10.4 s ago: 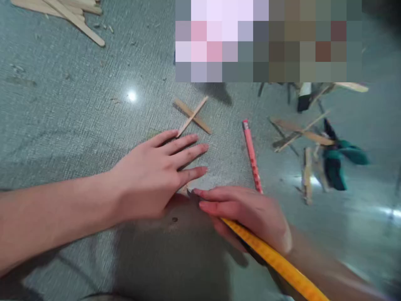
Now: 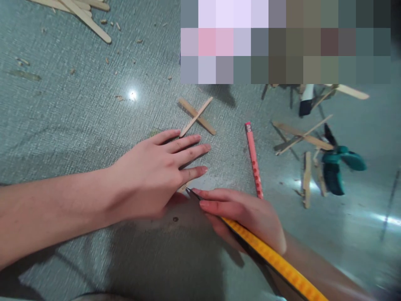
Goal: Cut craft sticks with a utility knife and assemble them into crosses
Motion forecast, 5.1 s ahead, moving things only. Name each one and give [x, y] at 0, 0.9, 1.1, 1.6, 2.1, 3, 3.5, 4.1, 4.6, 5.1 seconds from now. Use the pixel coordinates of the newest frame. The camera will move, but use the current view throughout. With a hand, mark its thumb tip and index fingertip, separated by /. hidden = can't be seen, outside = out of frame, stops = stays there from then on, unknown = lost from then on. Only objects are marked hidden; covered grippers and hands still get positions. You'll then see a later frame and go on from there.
yellow and black utility knife: [262, 249] [259, 249] [262, 249] [259, 256] [276, 254] [280, 247] [279, 242] [243, 238] [254, 233] [218, 235]
wooden craft stick: [184, 188] [184, 189] [183, 188] [183, 187] [183, 186] [194, 183] [192, 180] [193, 178] [193, 176] [194, 174]
left hand: [180, 193]/[205, 170] [182, 196]/[205, 171] [185, 196]/[205, 171] [187, 196]/[205, 171] [183, 198]/[205, 172] [195, 190]/[178, 182] [185, 202]/[186, 191] [187, 193]/[183, 191] [184, 201]/[191, 187] [185, 203]/[194, 185]
right hand: [203, 213]/[189, 204] [202, 218]/[188, 207] [202, 218]/[192, 209] [199, 202]/[199, 219] [216, 209]/[208, 209] [220, 218]/[220, 203] [227, 206]/[226, 192] [214, 208]/[213, 193] [245, 232]/[241, 203] [216, 231]/[208, 189]

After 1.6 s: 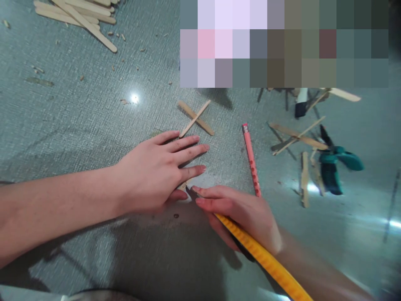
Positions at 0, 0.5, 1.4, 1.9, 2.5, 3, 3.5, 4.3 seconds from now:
yellow and black utility knife: [254, 247] [269, 245] [272, 237] [272, 233] [240, 231] [250, 227] [216, 229] [211, 215]
wooden craft stick: [184, 185] [183, 184] [194, 181] [191, 178] [192, 176] [193, 174] [193, 172] [195, 171]
left hand: [187, 194]/[204, 170] [183, 195]/[204, 171] [194, 187]/[178, 180] [185, 198]/[186, 189] [186, 189]/[183, 188] [184, 197]/[191, 184] [184, 199]/[193, 183] [187, 191]/[194, 177]
right hand: [198, 198]/[199, 215] [214, 206]/[206, 205] [218, 213]/[218, 198] [225, 202]/[223, 188] [212, 205]/[211, 190] [241, 227]/[237, 199] [215, 226]/[206, 185] [213, 224]/[220, 186]

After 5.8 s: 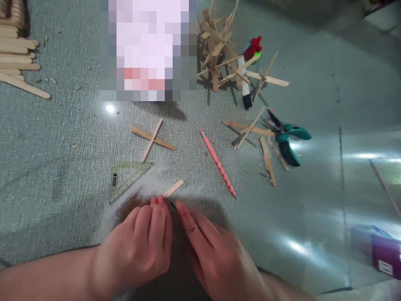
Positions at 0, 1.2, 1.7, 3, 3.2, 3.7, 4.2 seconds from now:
yellow and black utility knife: [183, 222] [183, 222] [184, 223] [208, 257] [213, 264] [213, 272] [216, 274]
wooden craft stick: [169, 191] [169, 191] [170, 192] [170, 198] [169, 199] stops
left hand: [164, 219]/[167, 200] [164, 211]/[167, 200] [163, 210]/[166, 198] [162, 215]/[161, 208] [162, 213]/[161, 209] [157, 219]/[159, 210] [161, 211]/[166, 203]

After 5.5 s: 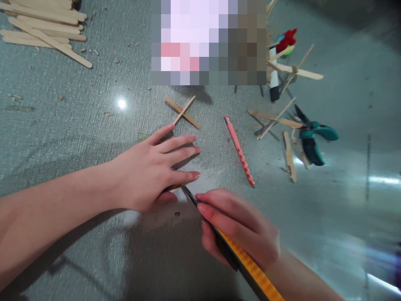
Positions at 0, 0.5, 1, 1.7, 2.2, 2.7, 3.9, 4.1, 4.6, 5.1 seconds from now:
yellow and black utility knife: [232, 249] [236, 257] [242, 253] [240, 256] [268, 263] [249, 227] [236, 199] [235, 198] [227, 211] [218, 207]
wooden craft stick: [176, 186] [177, 185] [176, 182] [176, 183] [183, 181] [180, 172] [190, 158] [193, 157] [198, 175] [199, 178]
left hand: [174, 196]/[198, 178] [178, 192]/[197, 179] [177, 193]/[196, 178] [177, 193]/[196, 177] [178, 190]/[190, 173] [160, 181]/[159, 182] [180, 167]/[183, 169] [181, 168]/[184, 168] [199, 182]/[188, 187] [191, 183]/[184, 192]
right hand: [205, 222]/[194, 212] [202, 227]/[190, 220] [206, 222]/[197, 212] [199, 217]/[189, 215] [219, 222]/[217, 214] [221, 202]/[231, 186] [224, 206]/[222, 184] [224, 201]/[219, 180] [221, 211]/[211, 194] [219, 210]/[205, 188]

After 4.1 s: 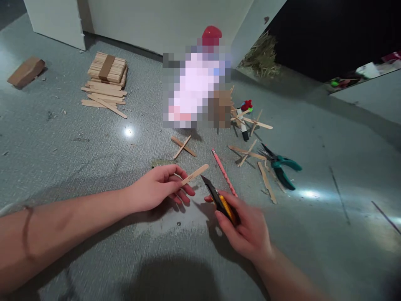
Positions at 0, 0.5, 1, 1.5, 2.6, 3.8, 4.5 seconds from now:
yellow and black utility knife: [224, 207] [218, 215] [212, 213] [216, 212] [214, 215] [218, 222] [219, 227]
wooden craft stick: [193, 175] [197, 186] [197, 189] [199, 193] [202, 197] [204, 206] [203, 211]
left hand: [185, 183]/[187, 183] [197, 190]/[190, 195] [192, 191]/[187, 199] [191, 197]/[183, 211] [201, 202]/[197, 215] [210, 212]/[191, 229] [207, 216]/[192, 234]
right hand: [217, 211]/[212, 192] [215, 219]/[206, 200] [214, 217]/[202, 198] [213, 219]/[204, 196] [213, 221]/[207, 198] [218, 223]/[207, 202] [221, 228]/[206, 208]

